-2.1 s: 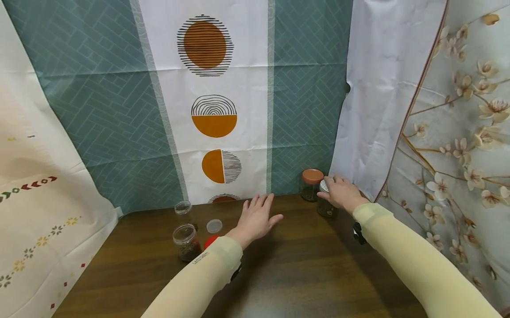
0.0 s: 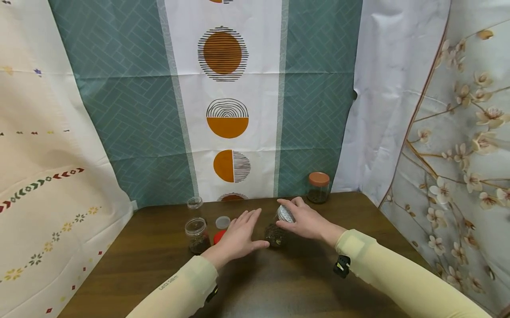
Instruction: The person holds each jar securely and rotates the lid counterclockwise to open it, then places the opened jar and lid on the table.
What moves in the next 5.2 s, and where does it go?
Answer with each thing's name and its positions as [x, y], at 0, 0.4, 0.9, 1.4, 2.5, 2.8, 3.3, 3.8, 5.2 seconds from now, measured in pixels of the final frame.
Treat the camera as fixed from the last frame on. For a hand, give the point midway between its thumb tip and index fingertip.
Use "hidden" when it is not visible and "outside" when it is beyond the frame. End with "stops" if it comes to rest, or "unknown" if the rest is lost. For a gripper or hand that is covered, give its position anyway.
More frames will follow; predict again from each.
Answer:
clear jar with dried herbs (patterned-lid jar body): [277, 231] [266, 234] [261, 234] stops
white patterned lid: [285, 215] [280, 220] [272, 225] stops
left hand: [262, 227] [259, 231] [257, 240] stops
right hand: [275, 211] [269, 219] [261, 227] [257, 226] [260, 218] stops

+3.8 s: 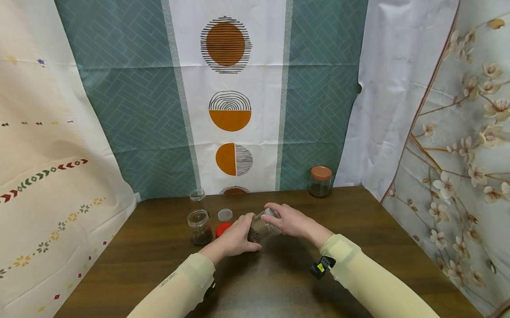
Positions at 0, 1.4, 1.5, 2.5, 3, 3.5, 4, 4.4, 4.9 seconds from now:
right hand: [261, 213] [261, 214] [261, 214] [260, 217] [261, 220] [263, 223] [264, 209] [264, 215] [264, 217]

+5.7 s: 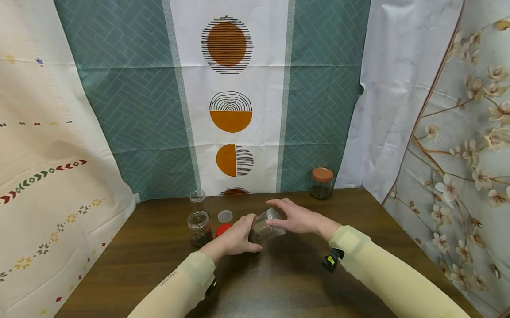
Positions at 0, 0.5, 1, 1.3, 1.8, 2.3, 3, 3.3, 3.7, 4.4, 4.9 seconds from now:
right hand: [265, 213] [266, 215] [265, 219] [266, 221] [267, 225] [265, 212] [266, 218] [266, 221] [268, 222] [269, 223] [271, 218]

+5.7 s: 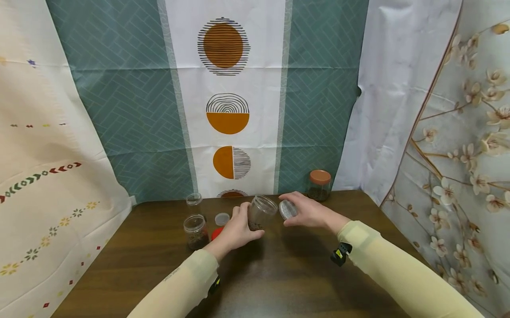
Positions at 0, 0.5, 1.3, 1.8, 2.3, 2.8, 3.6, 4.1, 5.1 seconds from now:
clear jar with dried herbs (patterned-lid jar body): [261, 215] [259, 205] [258, 199] [259, 198] [257, 200] [256, 201] [257, 202] [257, 202] [261, 205]
left hand: [255, 219] [255, 212] [255, 209] [255, 207] [253, 208] [252, 207] [252, 207] [252, 207] [252, 201]

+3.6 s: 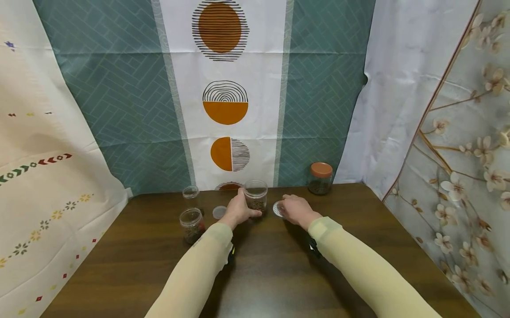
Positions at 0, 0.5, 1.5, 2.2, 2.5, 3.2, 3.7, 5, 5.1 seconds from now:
left hand: [251, 201] [251, 202] [251, 195] [256, 191] [261, 189] [271, 184] [271, 179] [272, 174] [272, 174]
right hand: [277, 210] [277, 210] [276, 204] [292, 195] [298, 191] [308, 180] [311, 175] stops

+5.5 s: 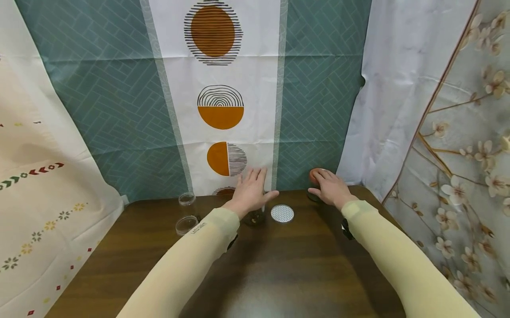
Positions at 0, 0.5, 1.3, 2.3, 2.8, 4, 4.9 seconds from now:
glass jar with orange lid: [316, 185] [314, 193] [310, 211] [295, 229] [277, 236] [264, 239] [255, 239]
left hand: [269, 180] [278, 184] [288, 207] [270, 220] [255, 224] [243, 231] [250, 240]
right hand: [310, 181] [311, 191] [308, 209] [293, 228] [276, 235] [257, 231] [254, 226]

